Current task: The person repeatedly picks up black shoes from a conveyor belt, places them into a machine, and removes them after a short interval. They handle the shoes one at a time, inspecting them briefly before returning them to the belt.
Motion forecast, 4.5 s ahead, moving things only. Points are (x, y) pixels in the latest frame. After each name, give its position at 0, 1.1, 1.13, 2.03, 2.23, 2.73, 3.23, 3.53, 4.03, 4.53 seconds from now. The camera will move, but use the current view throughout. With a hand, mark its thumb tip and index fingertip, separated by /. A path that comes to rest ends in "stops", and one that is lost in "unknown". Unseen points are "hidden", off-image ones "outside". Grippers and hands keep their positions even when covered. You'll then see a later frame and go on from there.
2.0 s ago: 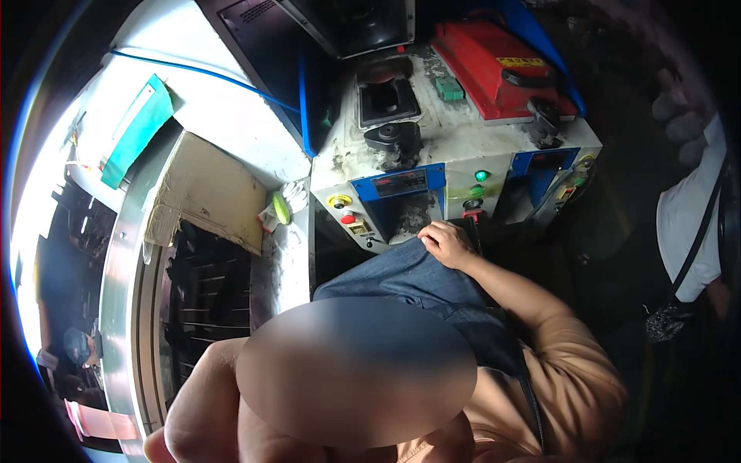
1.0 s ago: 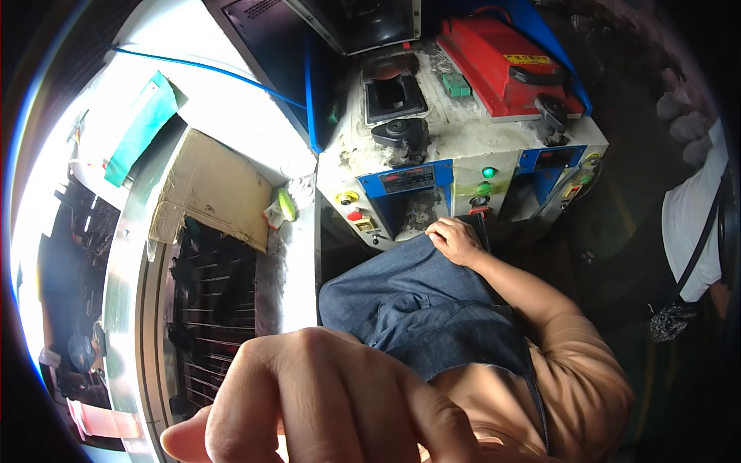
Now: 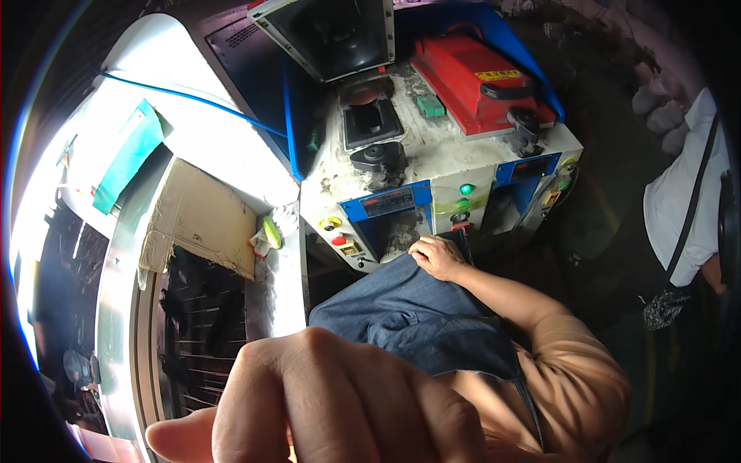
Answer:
left hand: (155, 461)/outside (373, 248)/(387, 265) (374, 248)/(388, 265) (335, 260)/(340, 273) (301, 280)/(299, 287) (308, 318)/(301, 318) (310, 322)/(301, 318) (310, 324)/(300, 317) (308, 327)/(296, 314) (309, 330)/(296, 312)
right hand: (414, 255)/(415, 252) (401, 270)/(404, 260) (401, 269)/(404, 260) (402, 263)/(410, 259) (402, 263)/(413, 260) (403, 261)/(411, 256) (402, 260)/(410, 256) (401, 261)/(410, 256) (406, 259)/(412, 254) (470, 136)/(481, 101)

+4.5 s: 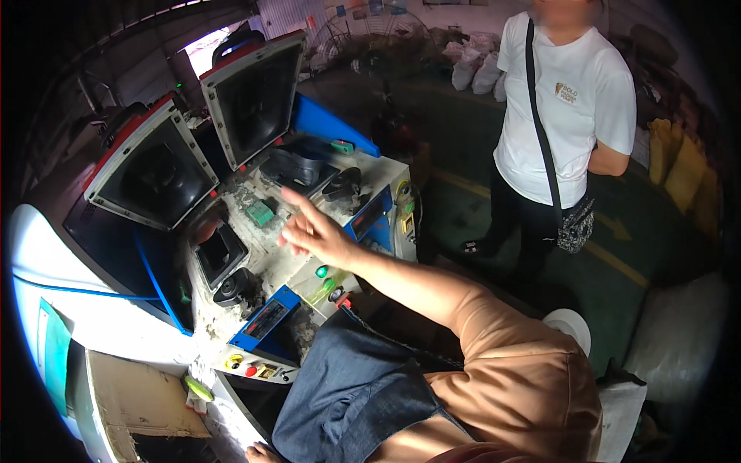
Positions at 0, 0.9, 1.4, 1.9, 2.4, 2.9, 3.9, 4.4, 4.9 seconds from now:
black leather shoe: (294, 164) (294, 164) (294, 164) (294, 164) (294, 164) (285, 170) (261, 235) outside hidden
left hand: (276, 455)/(256, 447) (278, 455)/(258, 449) (273, 447)/(263, 447) (260, 440)/(261, 446) (260, 446)/(262, 453) (261, 448)/(264, 456) (288, 384)/(254, 366) outside unknown
right hand: (287, 236)/(285, 196) (323, 358)/(326, 353) (322, 359)/(325, 354) (320, 359)/(323, 354) (324, 354)/(327, 351) (294, 178)/(293, 159) (322, 219)/(306, 234) (262, 417)/(262, 414) (283, 406)/(286, 405)

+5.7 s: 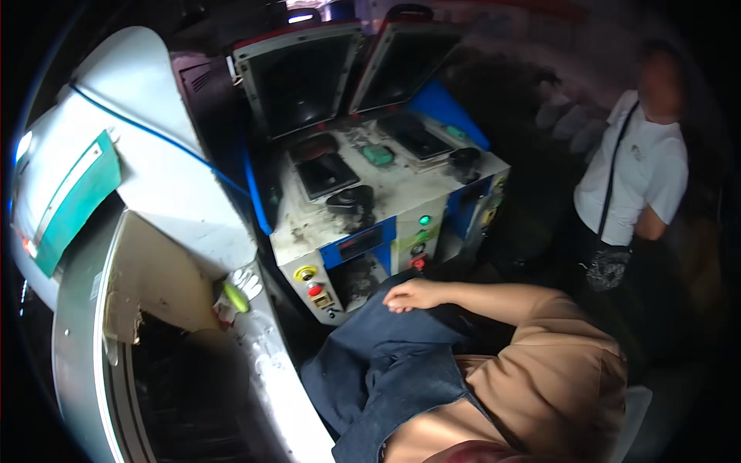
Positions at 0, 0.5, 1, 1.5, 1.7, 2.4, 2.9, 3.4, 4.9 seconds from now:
black leather shoe: hidden (265, 414) (422, 286) (435, 130) (419, 120) (409, 135) (410, 134) (431, 138) hidden
left hand: outside (297, 437)/(266, 423) (400, 280)/(429, 245) (296, 337)/(281, 329) (277, 367)/(262, 366) (277, 367)/(266, 365) (276, 368)/(264, 367) (396, 276)/(395, 273) (367, 295)/(364, 290)
right hand: (386, 307)/(381, 307) (356, 297)/(334, 318) (455, 247)/(427, 254) (463, 124)/(453, 118) (424, 117)/(423, 106) (420, 145)/(412, 125) (417, 144)/(410, 123) (486, 171)/(484, 174) (476, 261)/(474, 263)

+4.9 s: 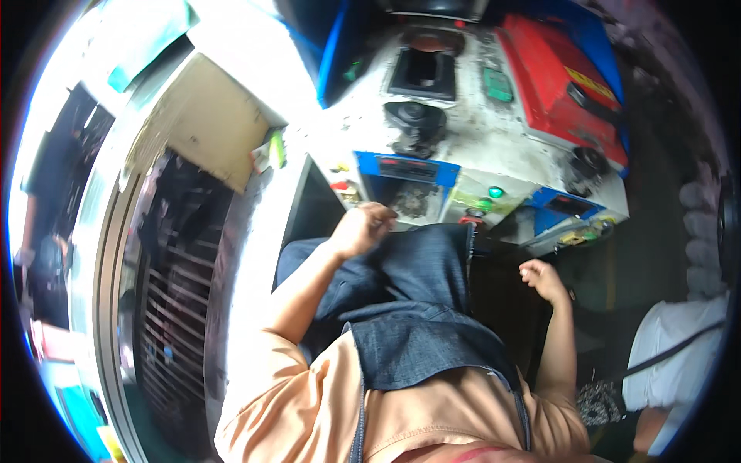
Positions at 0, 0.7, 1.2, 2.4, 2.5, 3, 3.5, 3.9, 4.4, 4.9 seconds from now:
left hand: (388, 222)/(390, 215) (237, 291)/(233, 294) (233, 292)/(230, 297) (231, 289)/(226, 291) (229, 289)/(224, 290) (228, 289)/(226, 291) (234, 286)/(227, 289) (233, 284)/(222, 282) (232, 289)/(217, 284) (242, 265)/(237, 264)
right hand: (525, 271)/(523, 270) (418, 227)/(415, 224) (397, 240)/(402, 239) (428, 236)/(435, 236) (429, 236)/(437, 236) (422, 235)/(431, 237) (423, 234)/(430, 234) (418, 236)/(427, 236) (418, 235)/(426, 236) (410, 234)/(419, 234)

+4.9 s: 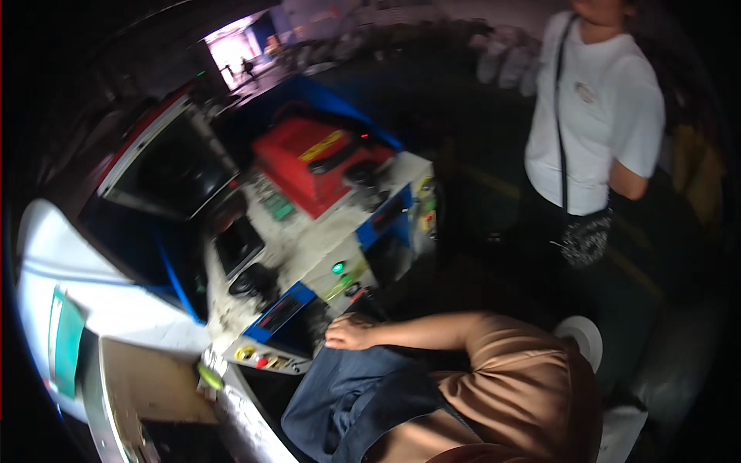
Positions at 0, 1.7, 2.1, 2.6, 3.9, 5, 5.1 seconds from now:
black leather shoe: hidden hidden hidden hidden outside (243, 262) (220, 232)
left hand: outside outside outside outside outside (252, 409)/(240, 406) (268, 415)/(252, 413)
right hand: (328, 346)/(335, 340) (330, 345)/(336, 338) (330, 340)/(334, 336) (323, 337)/(329, 336) (280, 382)/(283, 392) (293, 235)/(272, 244) (231, 226)/(229, 215)

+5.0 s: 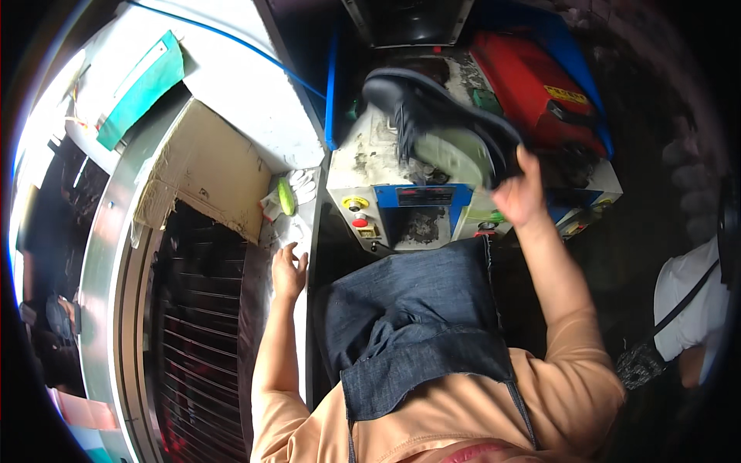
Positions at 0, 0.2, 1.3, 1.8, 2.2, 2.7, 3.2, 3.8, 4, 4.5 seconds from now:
black leather shoe: hidden hidden (547, 102) (547, 102) (547, 102) (537, 95) (548, 89) (506, 145) (454, 199) (495, 260)
black leather shoe: (440, 125) (433, 80) (421, 84) (421, 84) hidden hidden hidden hidden hidden hidden
left hand: (305, 255)/(295, 244) (311, 268)/(298, 256) (303, 258)/(300, 259) (367, 222)/(365, 226) (319, 252)/(313, 262) (308, 266)/(303, 273) (308, 266)/(302, 275) (466, 280)/(438, 187) (458, 279)/(449, 223) (473, 330)/(448, 259)
right hand: (519, 147)/(485, 135) (461, 86)/(455, 73) (473, 149)/(467, 138) (484, 221)/(485, 220) (512, 216)/(504, 207) (543, 104)/(562, 86) (566, 92)/(573, 87) (554, 207)/(526, 185) (515, 274)/(486, 220) (530, 258)/(524, 192)

